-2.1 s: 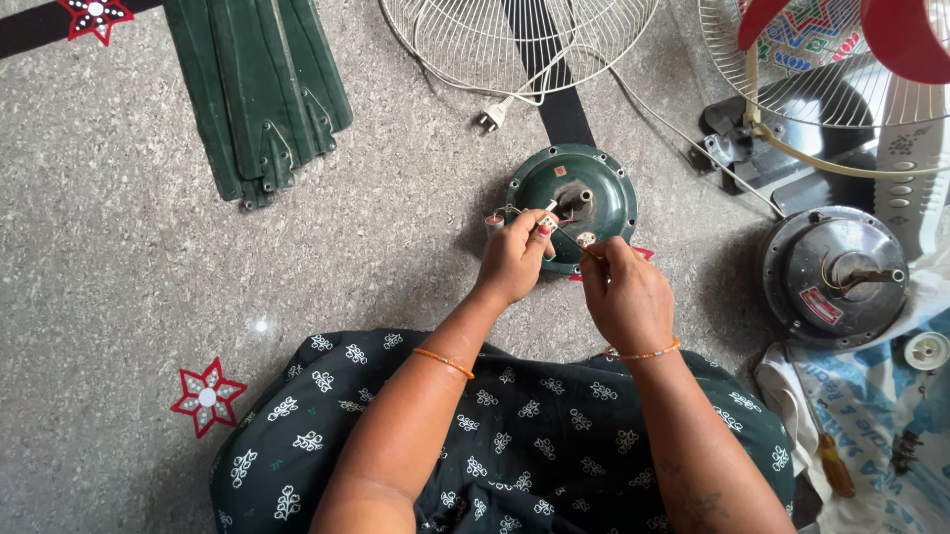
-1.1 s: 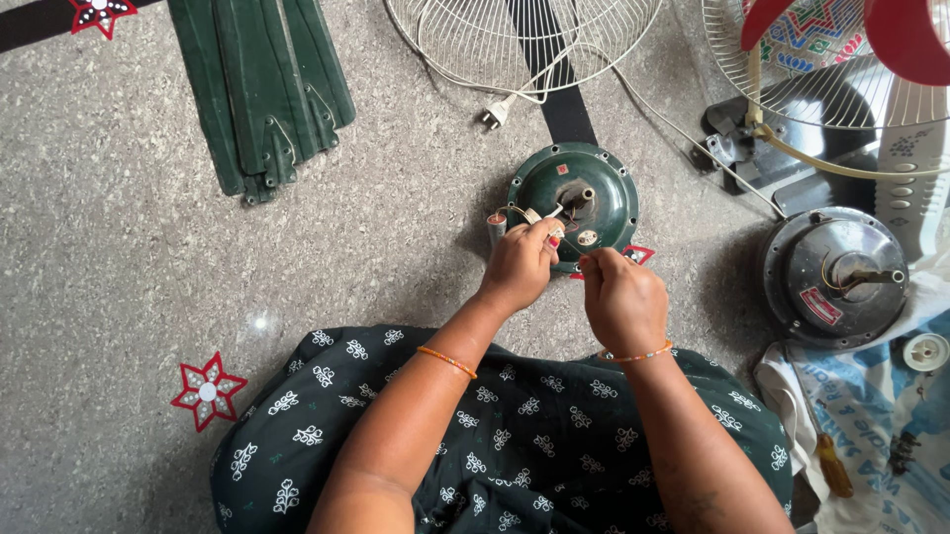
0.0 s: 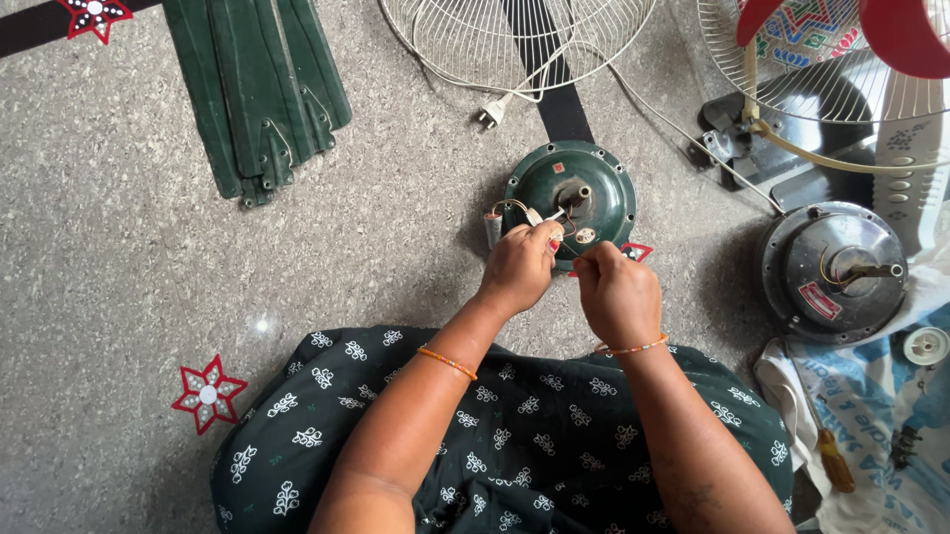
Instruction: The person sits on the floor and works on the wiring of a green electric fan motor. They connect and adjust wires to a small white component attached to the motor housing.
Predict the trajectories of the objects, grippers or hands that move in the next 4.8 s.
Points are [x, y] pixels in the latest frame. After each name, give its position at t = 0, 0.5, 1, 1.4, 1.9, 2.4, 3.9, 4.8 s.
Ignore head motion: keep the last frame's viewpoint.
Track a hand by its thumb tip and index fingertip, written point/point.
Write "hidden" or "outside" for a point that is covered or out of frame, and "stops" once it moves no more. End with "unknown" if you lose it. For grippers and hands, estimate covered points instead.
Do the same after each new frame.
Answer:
white terminal block with wires: [554, 237] [545, 229] [539, 234] [532, 220] [517, 207] [536, 188] [588, 244] [577, 237]
grey cylindrical capacitor: [491, 228] [493, 224] hidden hidden hidden [521, 223] hidden hidden
small orange-handled screwdriver: [576, 255] [588, 249] [600, 243] [614, 283] [652, 305] [652, 305] [652, 305] hidden
left hand: [551, 244]/[560, 228] [543, 230]/[548, 227] [544, 231]/[548, 238] [533, 237]/[532, 207] [519, 236]/[503, 188] [489, 244]/[468, 201] [568, 323]/[565, 263] [560, 242]/[567, 227]
right hand: [577, 259]/[589, 264] [631, 219]/[624, 230] [611, 227]/[607, 228] [620, 267]/[633, 259] [686, 255]/[690, 250] [842, 418]/[845, 413] [693, 306]/[683, 302] [629, 251]/[622, 256]

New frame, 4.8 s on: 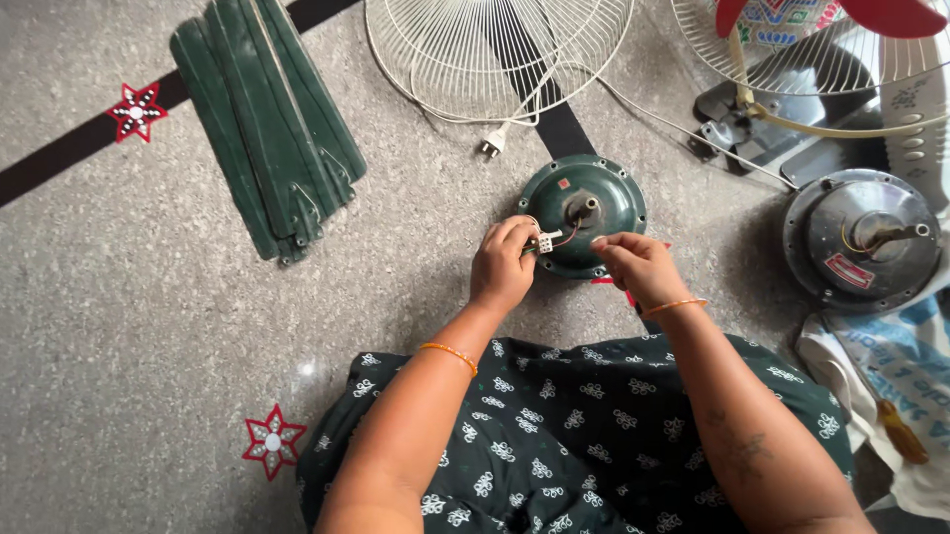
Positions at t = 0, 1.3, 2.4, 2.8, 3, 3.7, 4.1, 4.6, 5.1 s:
white terminal block with wires: [546, 242] [574, 255] [532, 247] [534, 246] [533, 244] [531, 244] [541, 250] [544, 248] [552, 228]
left hand: [529, 250]/[532, 235] [536, 249]/[535, 229] [538, 255]/[547, 214] [534, 255]/[548, 212] [531, 250]/[545, 212] [533, 252]/[531, 204] [537, 254]/[533, 215] [537, 253]/[534, 219] [547, 239]/[541, 208]
right hand: [600, 246]/[596, 252] [571, 269]/[564, 266] [566, 235]/[566, 228] [552, 244]/[556, 234] [551, 247]/[556, 237] [562, 219]/[562, 211] [558, 214]/[564, 218] [568, 222]/[568, 223] [564, 229]/[564, 222]

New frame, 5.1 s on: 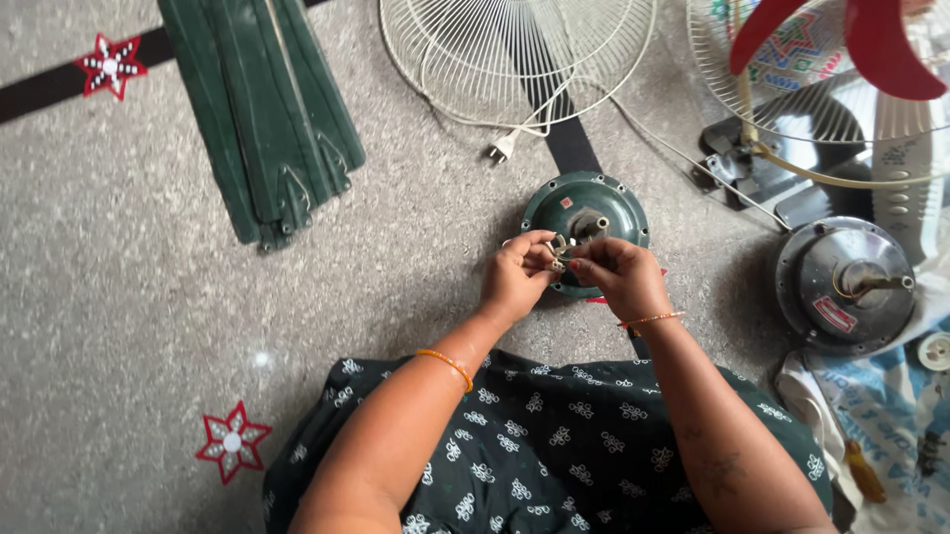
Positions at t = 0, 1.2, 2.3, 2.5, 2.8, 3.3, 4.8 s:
left hand: [555, 271]/[553, 239] [556, 269]/[559, 234] [555, 273]/[556, 243] [553, 270]/[556, 244] [554, 271]/[550, 250] [552, 271]/[546, 249] [557, 273]/[558, 263]

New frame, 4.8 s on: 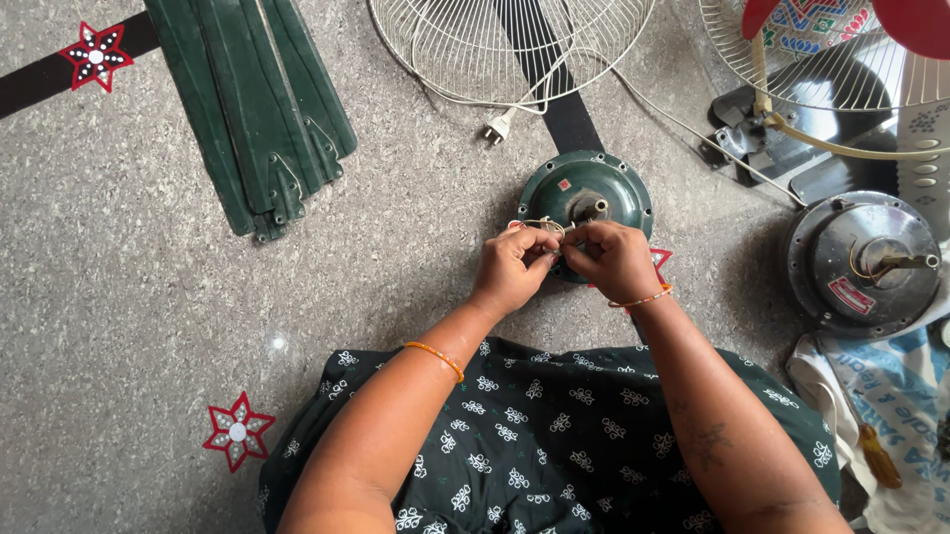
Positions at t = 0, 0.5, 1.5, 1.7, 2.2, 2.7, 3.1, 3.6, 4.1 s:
left hand: [553, 253]/[554, 244] [551, 250]/[542, 235] [545, 239]/[546, 236] [543, 238]/[543, 235] [548, 248]/[546, 231] [538, 252]/[540, 225] [537, 251]/[540, 225] stops
right hand: [567, 251]/[571, 240] [554, 247]/[549, 234] [556, 246]/[560, 238] [558, 245]/[561, 237] [558, 241]/[563, 234] [563, 245]/[567, 242] stops

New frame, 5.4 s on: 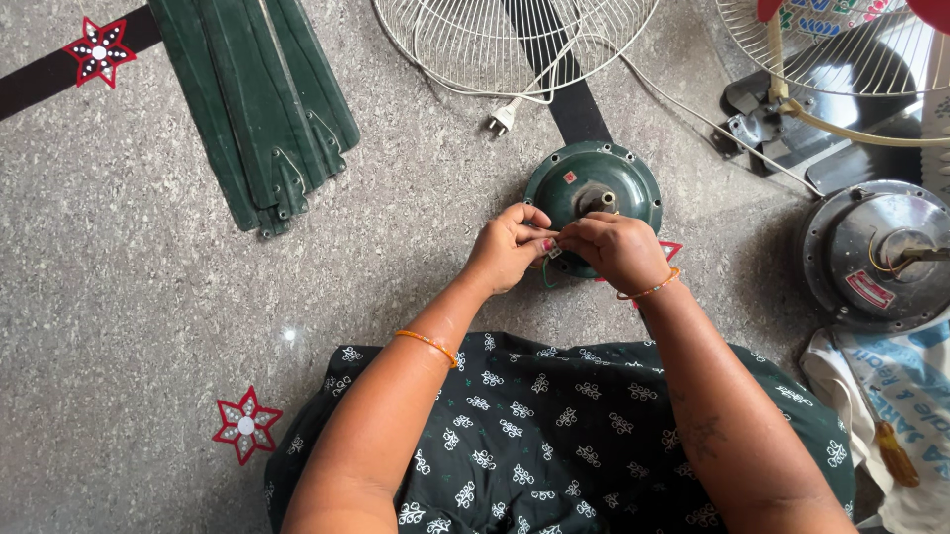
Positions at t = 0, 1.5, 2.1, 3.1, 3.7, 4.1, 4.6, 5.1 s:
white terminal block with wires: [552, 249] [541, 240] [545, 238] stops
left hand: [548, 240]/[545, 225] [536, 235]/[549, 224] [544, 230]/[548, 215] [545, 230]/[552, 216] [547, 233]/[553, 210] [546, 237]/[550, 204] stops

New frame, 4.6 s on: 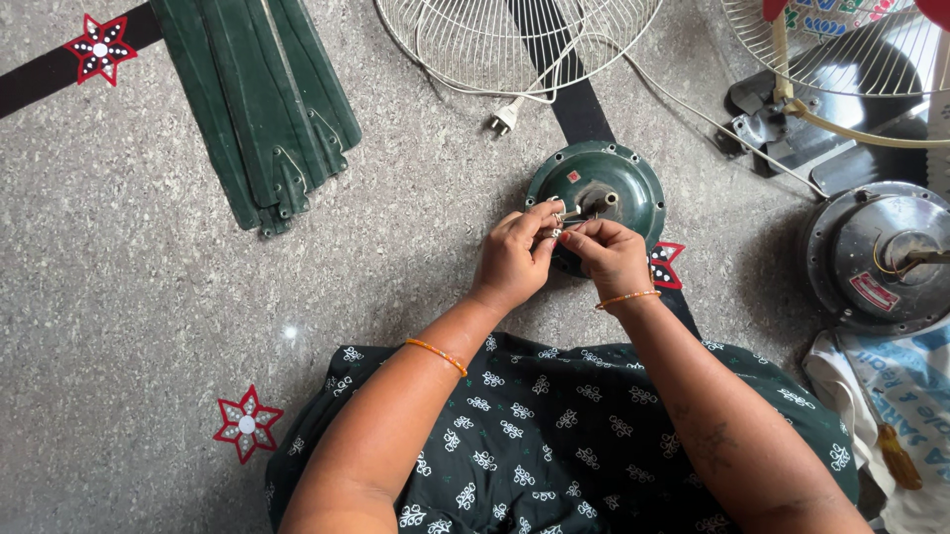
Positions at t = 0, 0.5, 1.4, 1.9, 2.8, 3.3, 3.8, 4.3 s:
left hand: [549, 237]/[559, 202] [547, 242]/[554, 201] [551, 237]/[517, 168] [548, 234]/[514, 171] [548, 229]/[522, 180] [547, 235]/[537, 200] [548, 230]/[545, 207] [553, 234]/[554, 209]
right hand: [568, 235]/[571, 238] [578, 233]/[583, 233] [567, 231]/[567, 227] [561, 232]/[563, 226] [548, 223]/[532, 196] [559, 222]/[541, 211] [568, 186]/[576, 179] [559, 211]/[559, 202]

